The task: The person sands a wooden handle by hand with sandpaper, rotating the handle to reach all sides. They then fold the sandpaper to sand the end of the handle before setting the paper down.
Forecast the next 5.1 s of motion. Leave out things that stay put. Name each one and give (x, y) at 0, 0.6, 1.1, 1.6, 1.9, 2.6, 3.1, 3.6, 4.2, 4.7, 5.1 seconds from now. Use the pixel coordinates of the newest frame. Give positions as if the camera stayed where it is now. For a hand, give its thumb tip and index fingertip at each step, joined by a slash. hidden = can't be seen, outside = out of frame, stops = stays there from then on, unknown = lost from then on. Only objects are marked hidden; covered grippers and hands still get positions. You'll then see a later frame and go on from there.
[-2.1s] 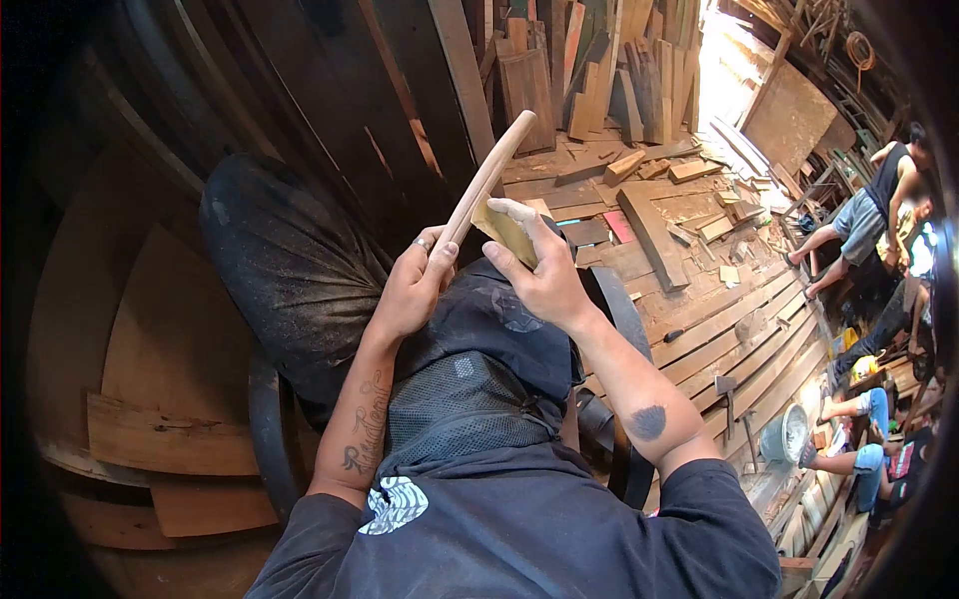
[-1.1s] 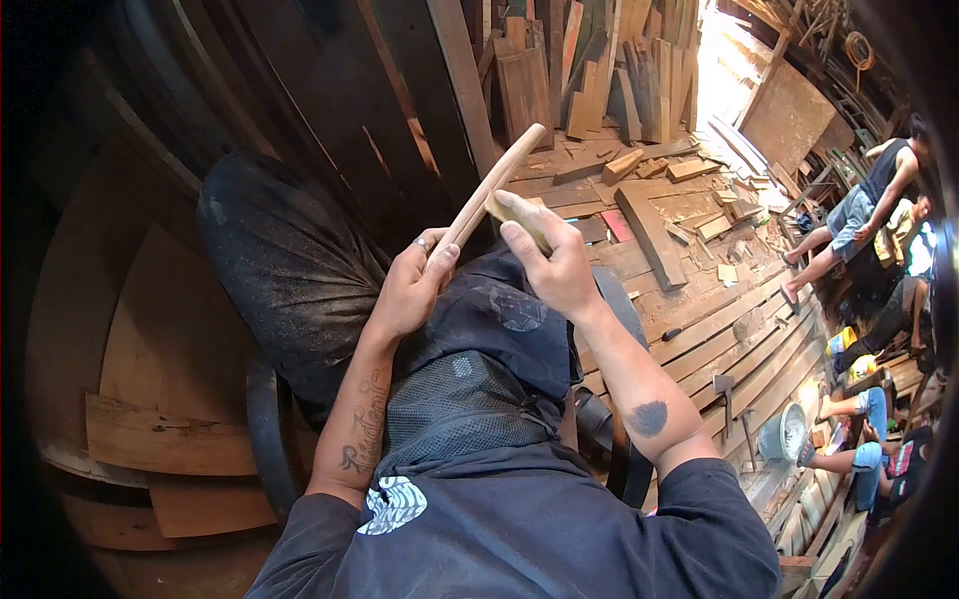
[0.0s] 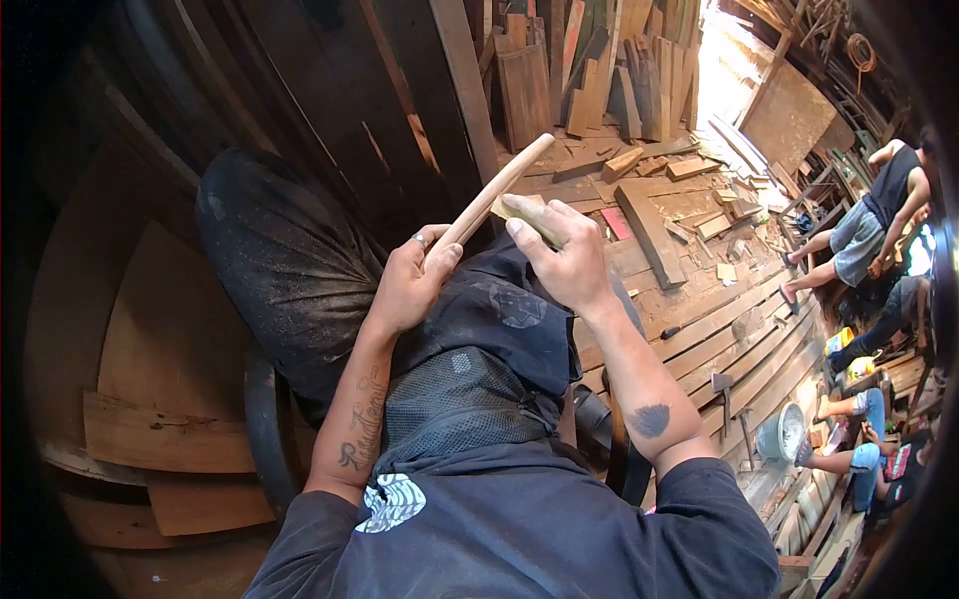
folded sandpaper: (523, 219) (533, 212) (536, 202) (525, 211) (522, 214) (534, 197) (518, 209) (515, 211) (513, 211) (521, 207) (534, 194)
left hand: (457, 247)/(460, 238) (454, 244)/(460, 238) (440, 232)/(459, 239) stops
right hand: (515, 225)/(511, 200) (523, 213)/(522, 193) (529, 204)/(528, 184) (521, 212)/(517, 191) (520, 215)/(515, 193) (531, 200)/(530, 176) (517, 209)/(516, 184) (515, 215)/(516, 186) (512, 221)/(511, 190) (519, 215)/(519, 184) (523, 207)/(524, 175)

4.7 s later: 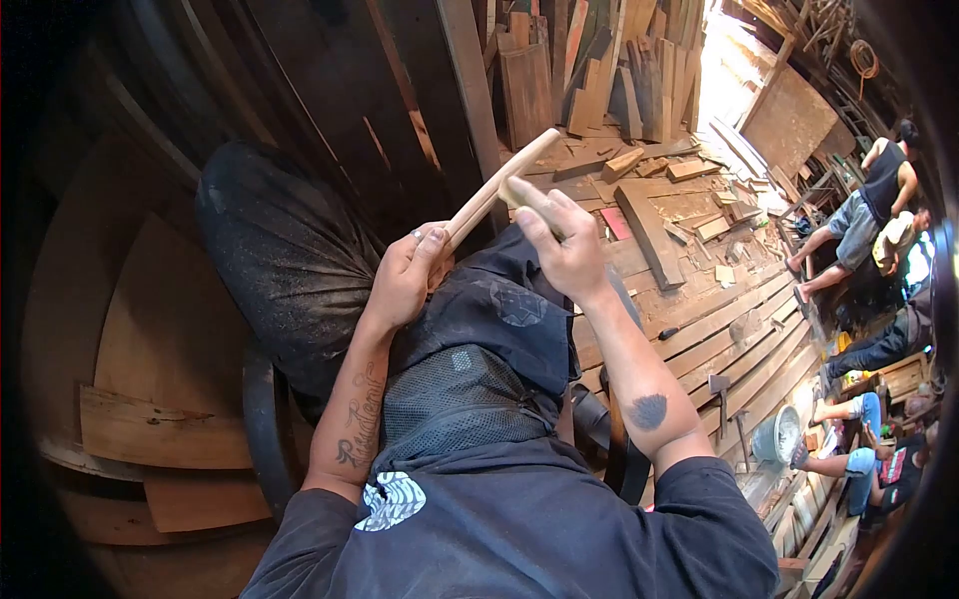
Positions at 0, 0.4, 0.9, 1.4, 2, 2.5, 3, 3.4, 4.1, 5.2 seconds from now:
wooden handle: (485, 193) (487, 196) (487, 196) (488, 193) (483, 198) (486, 201) (477, 199) (488, 196) (487, 209) (493, 213)
folded sandpaper: (523, 202) (536, 190) (540, 189) (519, 210) (531, 192) (556, 185) (528, 195) (539, 188) (519, 209) (545, 186)
left hand: (438, 229)/(459, 231) (440, 230)/(460, 230) (437, 229)/(460, 232) (436, 228)/(460, 236) (441, 229)/(457, 234) (452, 238)/(462, 233) (444, 233)/(460, 231) (451, 235)/(468, 237) (457, 239)/(470, 242) (459, 244)/(475, 247)
right hand: (521, 210)/(521, 180) (525, 203)/(527, 171) (536, 199)/(534, 169) (526, 216)/(520, 183) (534, 206)/(535, 170) (551, 198)/(557, 164) (525, 217)/(524, 183) (534, 210)/(534, 177) (516, 221)/(513, 187) (539, 198)/(546, 159)

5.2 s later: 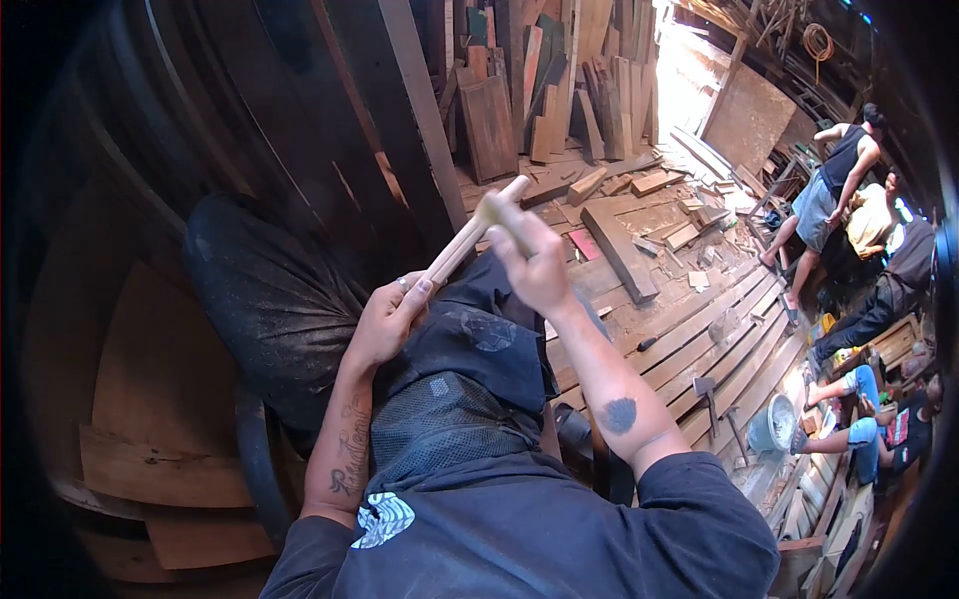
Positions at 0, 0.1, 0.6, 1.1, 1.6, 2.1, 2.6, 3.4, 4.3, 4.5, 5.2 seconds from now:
folded sandpaper: (502, 219) (544, 194) (475, 233) (473, 235) (503, 210) (506, 216) (512, 211) (475, 238) (484, 221) (514, 201) (515, 211)
left hand: (427, 280)/(443, 282) (428, 280)/(446, 288) (418, 271)/(438, 264) (431, 289)/(438, 271) (435, 297)/(440, 278) (439, 300)/(444, 281) (439, 301)/(444, 283) (440, 304)/(445, 285) (441, 312)/(443, 285) (443, 313)/(446, 286) (438, 295)/(442, 276)
right hand: (496, 230)/(501, 193) (534, 201)/(548, 171) (478, 250)/(478, 225) (476, 250)/(478, 226) (501, 224)/(507, 201) (500, 223)/(505, 204) (507, 219)/(512, 202) (472, 249)/(480, 232) (483, 236)/(492, 216) (507, 218)/(522, 198) (507, 220)/(518, 201)

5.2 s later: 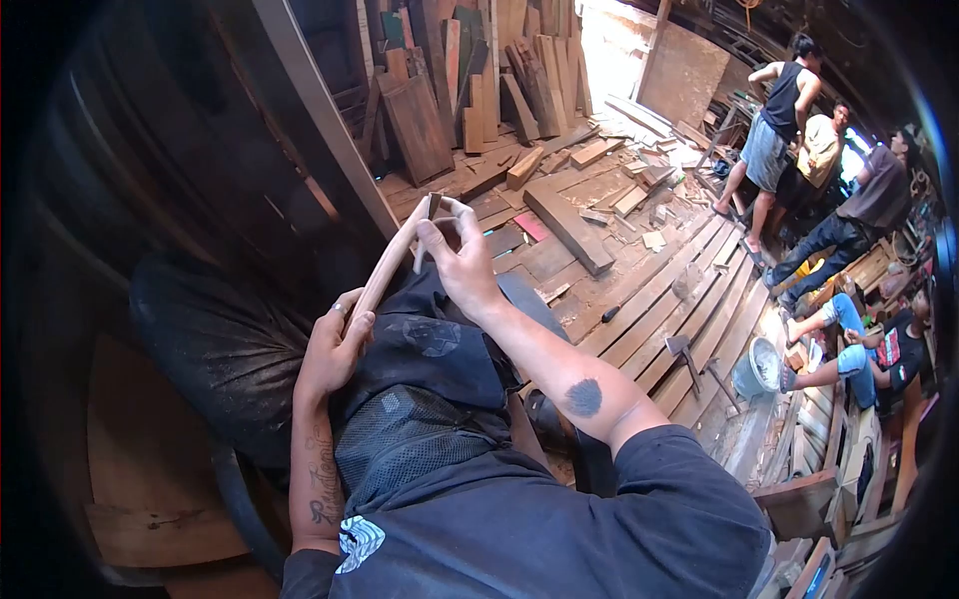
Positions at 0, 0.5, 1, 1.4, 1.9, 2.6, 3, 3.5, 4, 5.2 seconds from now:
wooden handle: (385, 268) (383, 266) (382, 261) (386, 264) (379, 261) (378, 266) (378, 269) (380, 267) (385, 274) (368, 256)
folded sandpaper: (430, 213) (408, 250) (424, 222) (447, 202) (397, 255) (414, 238) (429, 215) (408, 244) (426, 221) (414, 235)
left hand: (369, 312)/(372, 292) (372, 315)/(366, 280) (363, 313)/(358, 278) (365, 319)/(363, 284) (365, 317)/(374, 287) (360, 306)/(369, 289) (361, 307)/(370, 292) (360, 306)/(371, 293) (358, 306)/(373, 299) (343, 294)/(362, 280)
right hand: (420, 223)/(433, 201) (417, 227)/(408, 217) (432, 210)/(414, 209) (444, 200)/(428, 199) (400, 241)/(390, 225) (408, 231)/(400, 236) (420, 220)/(409, 223) (412, 228)/(401, 234) (422, 215)/(407, 224) (411, 234)/(405, 223)

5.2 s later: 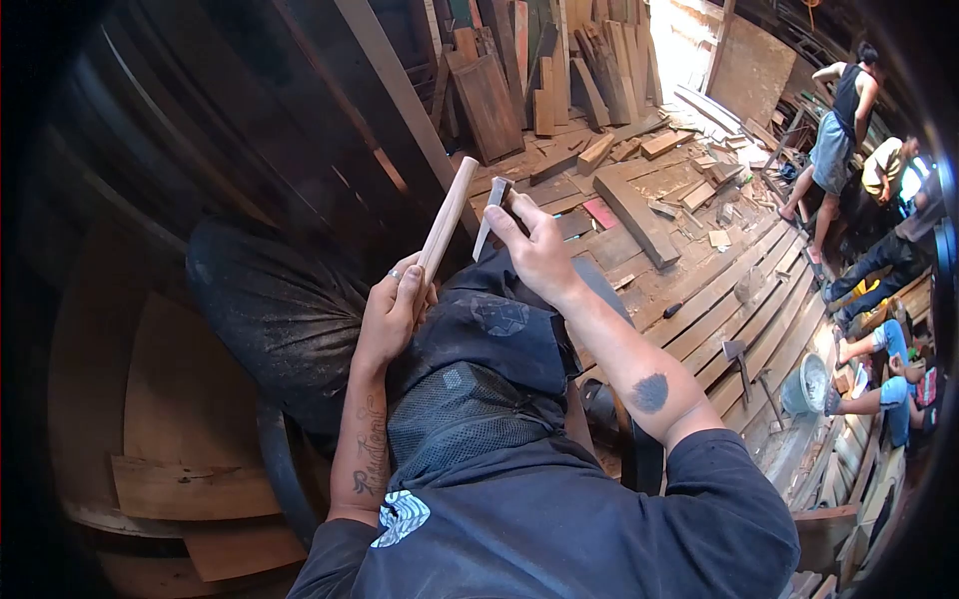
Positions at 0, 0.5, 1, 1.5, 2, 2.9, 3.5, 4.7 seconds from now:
wooden handle: (442, 229) (448, 241) (451, 241) (454, 241) (457, 243) (443, 263) stops
folded sandpaper: (491, 211) (492, 210) (497, 192) (511, 182) (515, 178) (485, 197) (475, 201) (488, 211)
left hand: (414, 266)/(434, 253) (435, 276)/(434, 253) (437, 277)/(435, 253) (435, 277)/(434, 252) (436, 278)/(436, 253) stops
right hand: (489, 210)/(483, 198) (490, 208)/(495, 180) (489, 211)/(503, 178) (500, 198)/(515, 166) (502, 197)/(516, 165) (474, 225)/(485, 180) (472, 224)/(474, 189) (486, 213)/(493, 189)

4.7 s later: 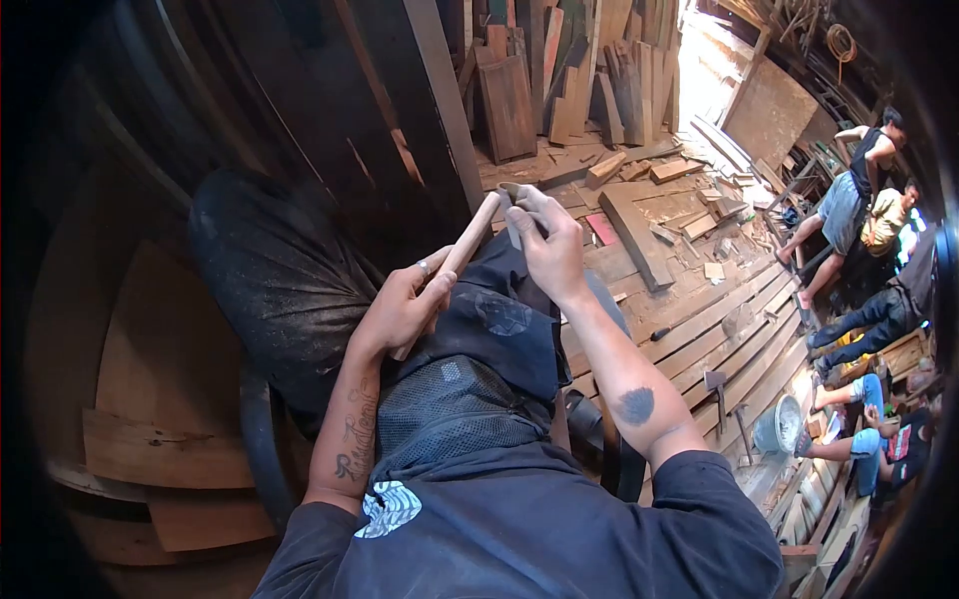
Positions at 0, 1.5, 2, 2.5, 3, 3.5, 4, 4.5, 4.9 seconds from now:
folded sandpaper: (512, 210) (511, 214) (509, 218) (484, 240) (499, 225) (481, 250) (496, 229) (497, 224) (494, 231)
right hand: (511, 211)/(520, 189) (515, 211)/(524, 185) (524, 204)/(516, 192) (498, 221)/(486, 213) (513, 209)/(497, 203) (496, 222)/(481, 216) (506, 215)/(494, 204) (510, 210)/(499, 197) (493, 226)/(482, 212)

